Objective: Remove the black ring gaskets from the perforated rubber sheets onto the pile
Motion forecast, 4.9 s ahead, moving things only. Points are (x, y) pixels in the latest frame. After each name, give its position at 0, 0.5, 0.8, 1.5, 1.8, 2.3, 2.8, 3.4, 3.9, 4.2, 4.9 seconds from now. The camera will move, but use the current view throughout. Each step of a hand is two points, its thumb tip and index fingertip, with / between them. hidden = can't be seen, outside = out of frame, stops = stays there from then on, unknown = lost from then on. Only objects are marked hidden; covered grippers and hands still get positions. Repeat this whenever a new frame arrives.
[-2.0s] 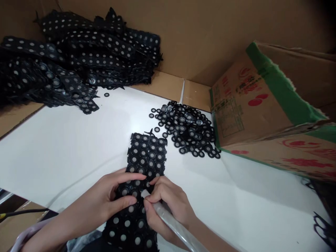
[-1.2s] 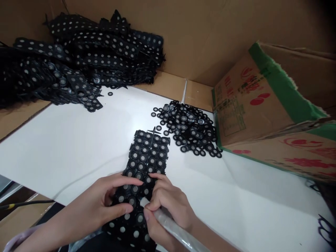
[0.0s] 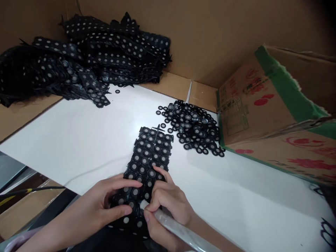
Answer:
long silver pick tool: (177, 229) (161, 230) (184, 225) (176, 226) (168, 227) (193, 228) (177, 237) (188, 237) (182, 247) (171, 247) (173, 247)
left hand: (132, 205)/(142, 186) (135, 202)/(144, 184) (136, 188)/(143, 171) (132, 200)/(140, 176) (132, 202)/(142, 177) (130, 195)/(138, 176) (129, 212)/(136, 178) (128, 211)/(134, 179) (122, 208)/(129, 179) (120, 210)/(128, 180) (121, 216)/(126, 178)
right hand: (150, 205)/(152, 215) (143, 202)/(141, 214) (157, 198)/(158, 209) (149, 206)/(151, 214) (146, 205)/(147, 214) (152, 212)/(160, 220) (148, 213)/(152, 226) (146, 216)/(152, 228) (144, 225)/(147, 233) (143, 220)/(143, 234) (144, 225)/(147, 240)

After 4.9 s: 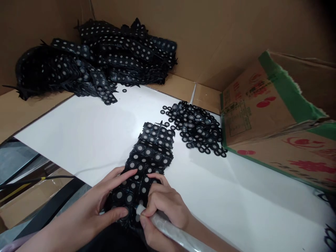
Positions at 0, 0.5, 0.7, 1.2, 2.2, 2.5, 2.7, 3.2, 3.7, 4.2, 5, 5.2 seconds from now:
black perforated rubber sheet: (143, 173) (144, 172) (143, 172) (142, 172) (144, 170) (138, 178) (141, 172) (143, 172) (153, 174) stops
long silver pick tool: (174, 232) (157, 232) (172, 233) (182, 223) (150, 238) (219, 211) (220, 200) (227, 194) (228, 189) (227, 187) (210, 187) (209, 187)
left hand: (125, 205)/(130, 171) (127, 210)/(133, 174) (126, 213)/(132, 174) (122, 211)/(130, 174) (122, 210)/(133, 176) (110, 223)/(119, 183) (122, 175)/(124, 158) (156, 138)/(159, 123) (173, 150)/(178, 151) (173, 155)/(180, 153) (169, 157)/(173, 149) (169, 158)/(173, 152)
right hand: (147, 213)/(149, 224) (137, 209)/(139, 218) (141, 211)/(143, 218) (140, 211)/(146, 220) (132, 211)/(130, 222) (163, 196)/(172, 206) (174, 179)/(180, 188) (186, 165)/(186, 168) (189, 160)/(194, 168) (187, 162)/(195, 169) (179, 162)/(182, 167) (179, 162)/(182, 167)

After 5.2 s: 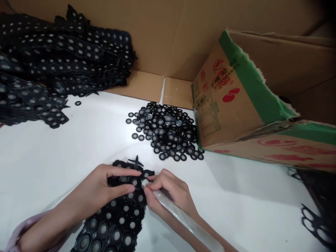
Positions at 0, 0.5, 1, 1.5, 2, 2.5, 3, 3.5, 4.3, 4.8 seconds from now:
black perforated rubber sheet: (117, 212) (116, 216) (114, 216) (112, 218) (115, 217) (115, 217) (116, 219) (118, 228) (117, 223) (122, 215)
long silver pick tool: (181, 218) (179, 218) (182, 214) (172, 218) (185, 225) (177, 222) (163, 226) (167, 231) (182, 241) (181, 230)
left hand: (137, 184)/(143, 173) (136, 189)/(142, 170) (134, 190)/(141, 167) (133, 195)/(143, 171) (130, 193)/(139, 166) (130, 192)/(139, 166) (131, 196)/(139, 169) (130, 206)/(135, 186) (128, 203)/(135, 177) (131, 193)/(138, 170)
right hand: (148, 188)/(150, 196) (148, 186)/(149, 197) (148, 188)/(152, 198) (144, 187)/(144, 199) (147, 195)/(153, 206) (143, 197)/(146, 208) (138, 194)/(138, 206) (141, 195)/(141, 210) (143, 209)/(146, 222) (144, 200)/(148, 211)

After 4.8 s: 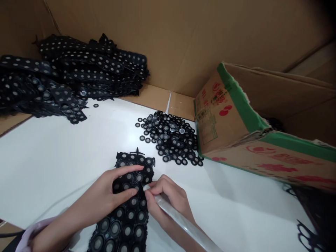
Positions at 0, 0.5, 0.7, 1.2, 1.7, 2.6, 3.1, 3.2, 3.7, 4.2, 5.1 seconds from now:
black perforated rubber sheet: (128, 206) (130, 206) (128, 202) (126, 205) (127, 207) (127, 199) (127, 198) (127, 198) (128, 200) (122, 199) (124, 201)
long silver pick tool: (182, 220) (170, 218) (181, 213) (181, 221) (165, 221) (205, 212) (181, 221) (182, 220) (167, 224) (180, 229) (156, 231)
left hand: (137, 186)/(144, 168) (139, 188)/(146, 172) (137, 186)/(144, 170) (134, 193)/(141, 168) (137, 197)/(144, 170) (134, 194)/(138, 178) (133, 193)/(138, 177) (133, 193)/(139, 177) (135, 196)/(141, 179) (130, 188)/(135, 176) (131, 202)/(136, 176)
right hand: (149, 193)/(152, 202) (144, 189)/(144, 199) (148, 189)/(151, 198) (146, 197)/(150, 207) (141, 197)/(142, 207) (158, 187)/(166, 201) (146, 197)/(151, 207) (147, 197)/(152, 207) (141, 196)/(143, 207) (146, 204)/(153, 215) (136, 205)/(136, 218)

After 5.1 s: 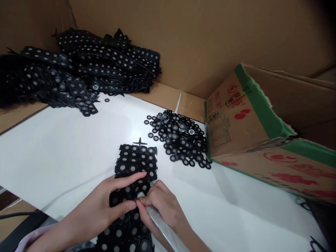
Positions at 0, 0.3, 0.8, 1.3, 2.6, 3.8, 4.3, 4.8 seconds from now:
black perforated rubber sheet: (131, 195) (129, 195) (130, 196) (129, 195) (127, 194) (124, 199) stops
long silver pick tool: (163, 227) (188, 221) (192, 219) (182, 236) (170, 244) (168, 245) (169, 245) (197, 229)
left hand: (138, 196)/(144, 172) (135, 194)/(139, 175) (134, 198)/(138, 196) (133, 202)/(140, 187) (128, 201)/(135, 191) (124, 221)/(133, 200) (123, 210)/(130, 195) (128, 211)/(133, 199)
right hand: (143, 199)/(143, 212) (150, 198)/(156, 210) (154, 191)/(161, 204) (149, 212)/(153, 223) (143, 222)/(150, 234) (138, 220)/(140, 231) (142, 211)/(143, 225) (147, 206)/(155, 220)

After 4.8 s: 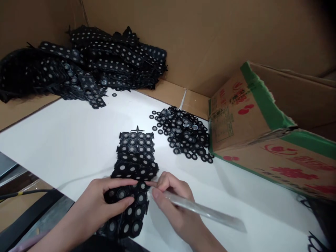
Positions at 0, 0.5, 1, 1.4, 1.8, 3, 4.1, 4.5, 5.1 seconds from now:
black perforated rubber sheet: (131, 182) (131, 181) (130, 180) (129, 179) (127, 178) (124, 179) (124, 177) stops
long silver pick tool: (198, 209) (181, 222) (161, 222) (193, 218) (171, 228) (165, 231) (173, 242) (168, 236) (161, 239)
left hand: (133, 194)/(138, 185) (132, 194)/(138, 181) (132, 197)/(138, 183) (128, 194)/(133, 177) (123, 199)/(129, 180) (121, 202)/(125, 188) (118, 199)/(123, 189) (116, 211)/(121, 181) (117, 212)/(123, 181)
right hand: (152, 189)/(160, 201) (144, 199)/(148, 208) (138, 197)/(139, 204) (147, 197)/(155, 209) (138, 210)/(141, 216) (133, 213)/(133, 218) (133, 213)/(136, 223) (126, 217)/(131, 226) (122, 221)/(124, 230)

